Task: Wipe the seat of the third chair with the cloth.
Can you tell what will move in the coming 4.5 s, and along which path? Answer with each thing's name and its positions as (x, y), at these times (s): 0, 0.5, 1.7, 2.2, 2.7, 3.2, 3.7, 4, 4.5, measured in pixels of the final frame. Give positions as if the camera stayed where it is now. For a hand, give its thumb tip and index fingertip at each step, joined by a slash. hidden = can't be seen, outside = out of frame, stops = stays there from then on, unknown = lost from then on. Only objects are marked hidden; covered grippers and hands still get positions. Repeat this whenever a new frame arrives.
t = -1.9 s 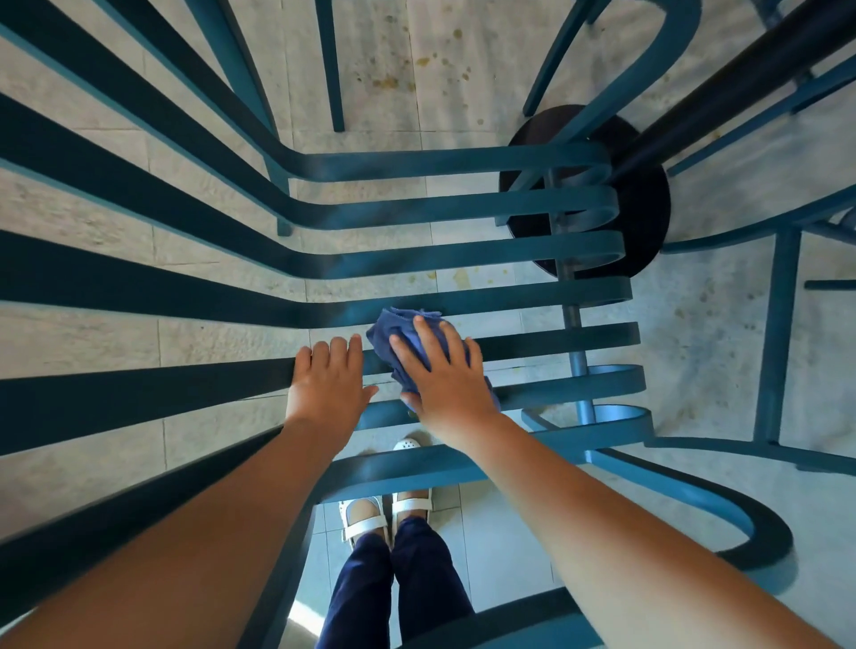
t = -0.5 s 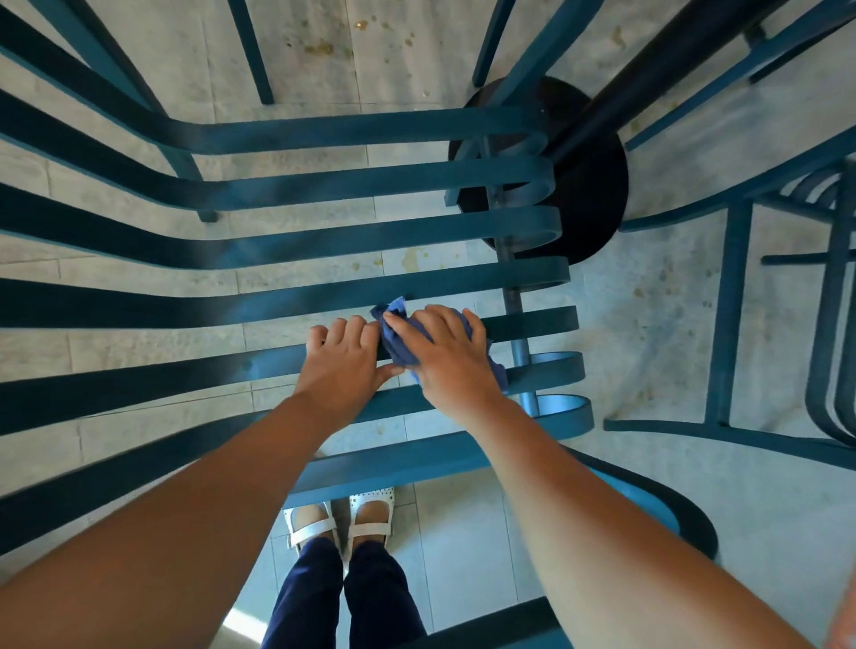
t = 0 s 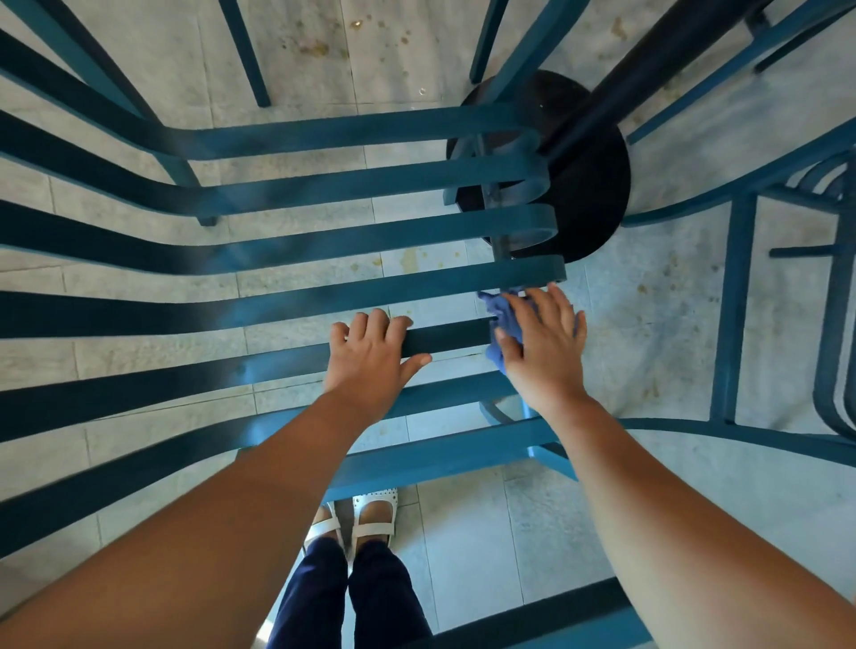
blue cloth: (512, 325) (541, 315) (258, 372) (336, 384) (416, 370) (422, 380) (502, 369) (540, 364) (397, 432)
left hand: (423, 350)/(395, 324) (382, 411)/(370, 345) (294, 448)/(249, 347) (323, 428)/(290, 368) (338, 422)/(313, 384) (396, 420)/(366, 393) (435, 402)/(401, 381) (407, 439)/(377, 378) (281, 520)/(274, 377)
right hand: (504, 322)/(509, 300) (517, 338)/(555, 287) (265, 437)/(245, 372) (346, 423)/(332, 378) (462, 406)/(426, 359) (453, 406)/(433, 369) (523, 401)/(517, 357) (552, 387)/(554, 337) (419, 462)/(404, 373)

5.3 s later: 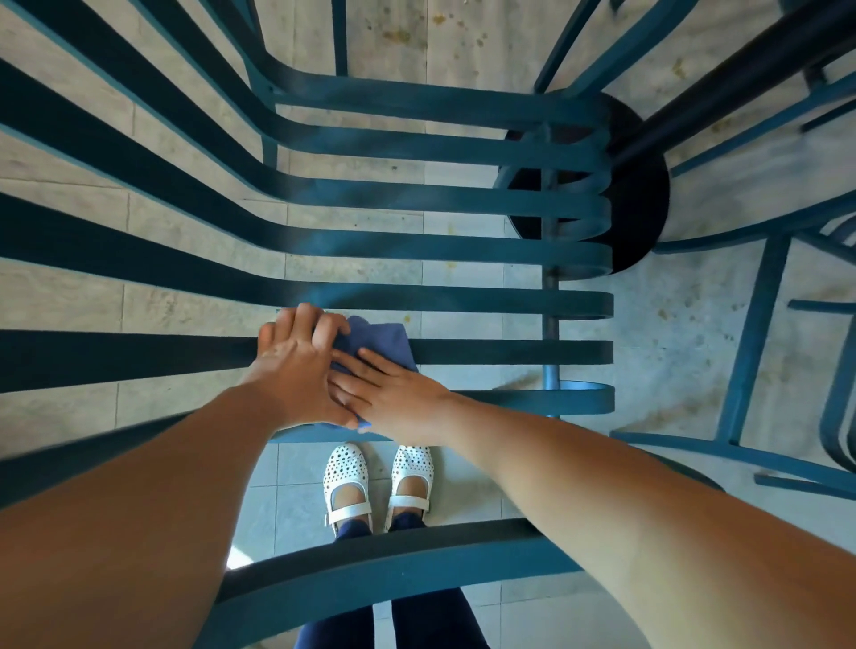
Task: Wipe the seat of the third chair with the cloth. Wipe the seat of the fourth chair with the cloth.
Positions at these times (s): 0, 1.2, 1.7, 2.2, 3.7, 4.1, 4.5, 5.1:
blue cloth: (368, 355) (543, 366) (565, 369) (575, 379) outside outside outside outside
left hand: (356, 427)/(343, 329) (490, 418)/(484, 314) (529, 415)/(511, 318) (544, 386)/(514, 321) outside outside outside outside
right hand: (373, 406)/(339, 375) (519, 412)/(502, 346) (542, 369)/(557, 318) (566, 371)/(592, 321) outside outside outside outside

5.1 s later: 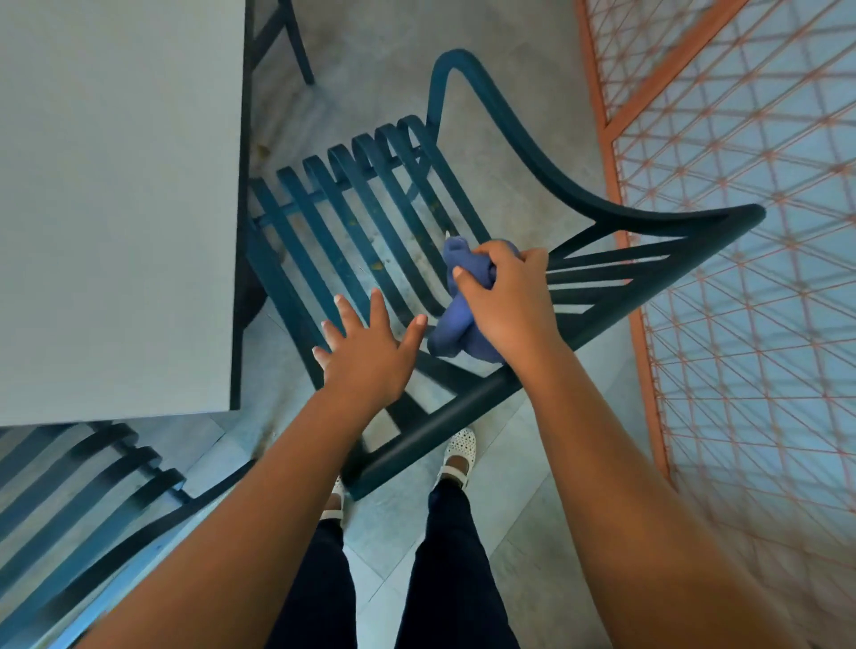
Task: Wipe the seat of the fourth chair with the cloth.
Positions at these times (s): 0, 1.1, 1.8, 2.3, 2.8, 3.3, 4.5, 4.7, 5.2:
blue cloth: (467, 297) (531, 183) (477, 154) (412, 183) (360, 229) (355, 274) (332, 291) (329, 282) (312, 259)
left hand: (423, 316)/(376, 286) (464, 224)/(462, 264) (470, 216)/(435, 235) (433, 243)/(400, 268) (391, 271)/(368, 301) (368, 283)/(343, 321) (349, 317)/(342, 349) (343, 313)/(334, 337) (334, 307)/(335, 330)
right hand: (464, 262)/(479, 252) (518, 172)/(512, 165) (474, 158)/(461, 155) (418, 191)/(400, 189) (372, 229)/(363, 233) (373, 286)/(329, 303) (341, 312)/(317, 327) (334, 311)/(308, 324) (323, 284)/(299, 296)

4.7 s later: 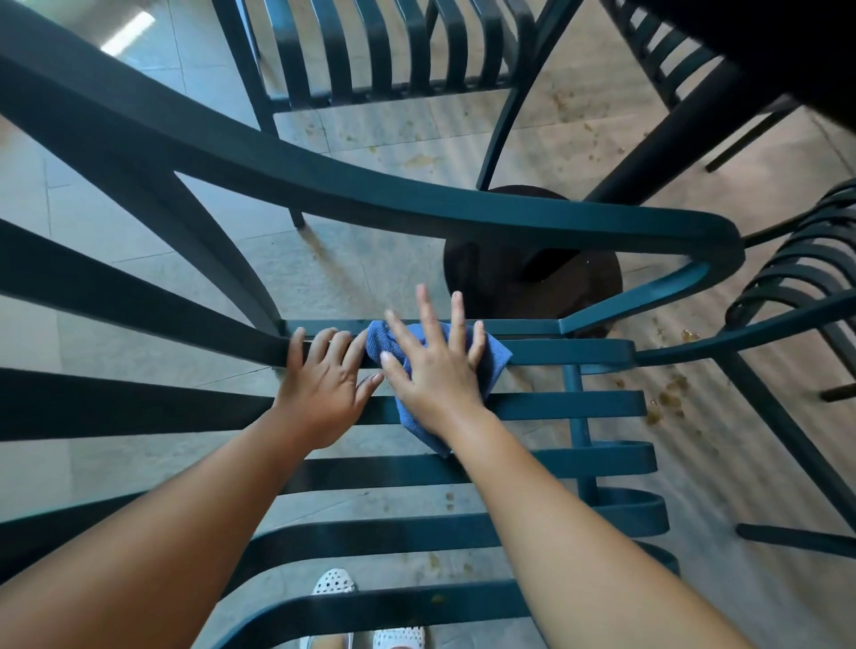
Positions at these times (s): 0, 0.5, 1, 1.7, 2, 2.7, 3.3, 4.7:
blue cloth: (436, 372) (485, 366) (473, 362) (578, 355) (607, 367) (529, 419) (415, 414) (613, 408)
left hand: (377, 369)/(353, 342) (390, 357)/(362, 349) (424, 357)/(391, 350) (453, 354)/(434, 343) (452, 388)/(444, 336) (385, 422)/(355, 392) (326, 436)/(344, 402) (417, 427)/(384, 378)
right hand: (383, 352)/(386, 307) (436, 360)/(437, 320) (411, 347)/(429, 331) (553, 337)/(568, 329) (611, 344)/(632, 338) (484, 427)/(495, 376) (377, 424)/(374, 370) (622, 419)/(635, 380)

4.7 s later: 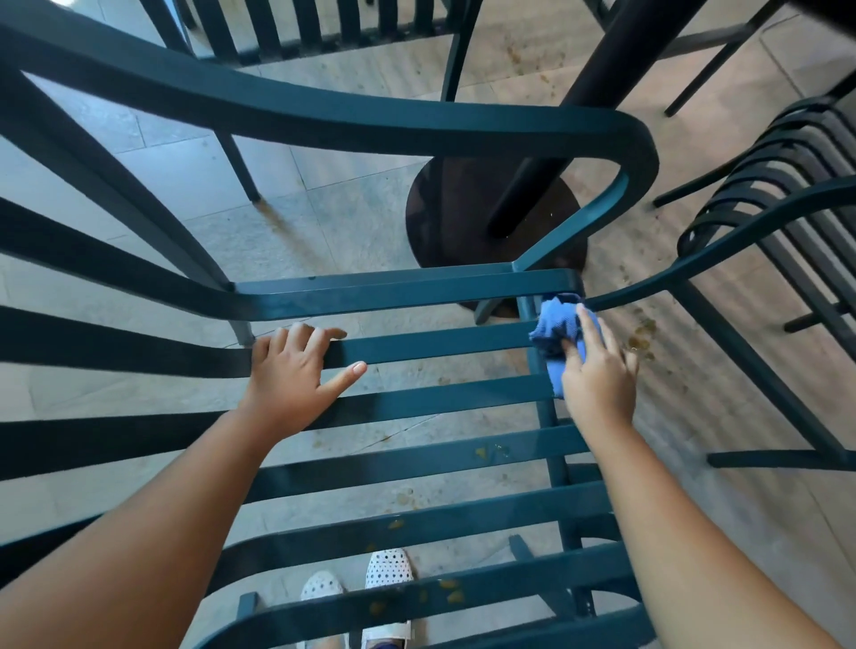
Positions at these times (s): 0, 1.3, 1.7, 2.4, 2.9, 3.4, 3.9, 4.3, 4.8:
blue cloth: (562, 337) (311, 405) (398, 401) (546, 389) (577, 400) (457, 453) (346, 465) (468, 453) (558, 442)
left hand: (360, 362)/(334, 326) (305, 494)/(280, 362) (371, 454)/(341, 374) (420, 407)/(388, 386) (355, 476)/(319, 390) (315, 512)/(296, 412) (287, 546)/(282, 448) (400, 487)/(386, 449) (436, 466)/(395, 446)
right hand: (571, 345)/(581, 308) (274, 462)/(247, 387) (369, 426)/(366, 379) (522, 374)/(536, 358) (550, 420)/(580, 376) (392, 495)/(410, 434) (291, 508)/(286, 457) (412, 473)/(427, 435) (525, 435)/(533, 417)

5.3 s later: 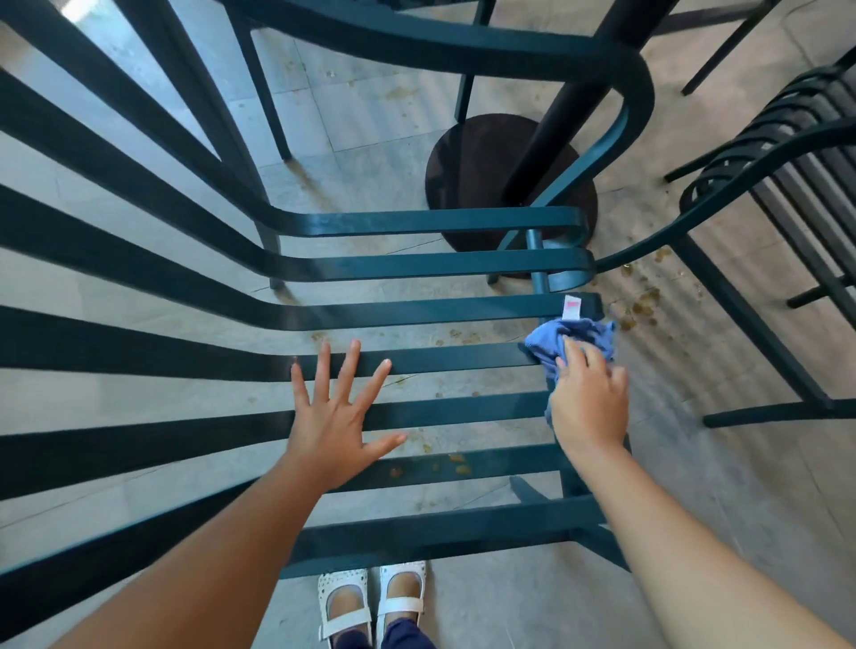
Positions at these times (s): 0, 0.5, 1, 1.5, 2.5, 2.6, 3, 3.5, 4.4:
blue cloth: (571, 351) (460, 405) (380, 406) (477, 409) (575, 393) (550, 399) (421, 479) (371, 483) (534, 475)
left hand: (404, 427)/(383, 357) (358, 455)/(336, 364) (332, 460)/(331, 389) (429, 424)/(421, 372) (416, 466)/(387, 393) (401, 483)/(367, 397) (359, 537)/(338, 421) (340, 521)/(339, 416) (482, 539)/(465, 419)
right hand: (566, 357)/(570, 343) (400, 429)/(421, 376) (334, 435)/(334, 387) (441, 415)/(452, 387) (543, 404)/(558, 385) (514, 429)/(535, 395) (404, 466)/(422, 412) (319, 523)/(315, 470) (525, 526)/(514, 446)

